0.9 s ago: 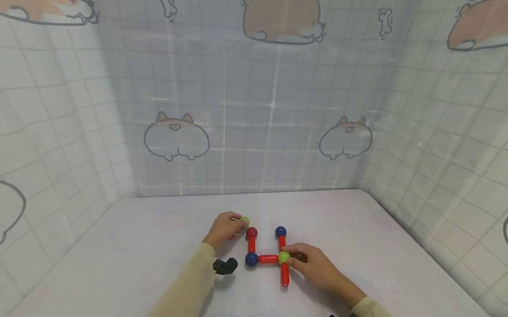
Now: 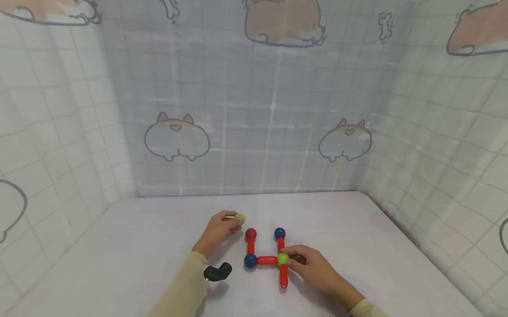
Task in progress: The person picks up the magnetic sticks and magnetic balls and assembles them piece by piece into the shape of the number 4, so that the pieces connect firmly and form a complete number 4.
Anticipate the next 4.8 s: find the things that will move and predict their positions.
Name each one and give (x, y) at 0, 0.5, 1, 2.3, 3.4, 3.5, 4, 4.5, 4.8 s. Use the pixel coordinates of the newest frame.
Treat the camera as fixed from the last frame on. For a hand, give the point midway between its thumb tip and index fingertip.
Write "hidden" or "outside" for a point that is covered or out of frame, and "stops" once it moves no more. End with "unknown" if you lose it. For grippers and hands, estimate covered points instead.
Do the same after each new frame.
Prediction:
light green magnetic ball: (240, 218) (238, 222) (238, 221) (254, 242) (277, 286) (278, 288) (282, 295) (287, 294) (288, 294)
left hand: (232, 219) (234, 221) (233, 221) (249, 238) (276, 292) (276, 294) (282, 301) (287, 299) (289, 299)

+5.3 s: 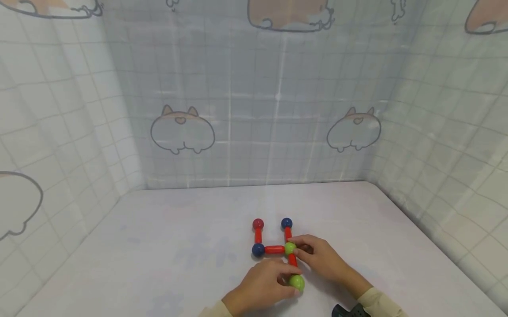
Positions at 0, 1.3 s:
left hand: (296, 288) (253, 245)

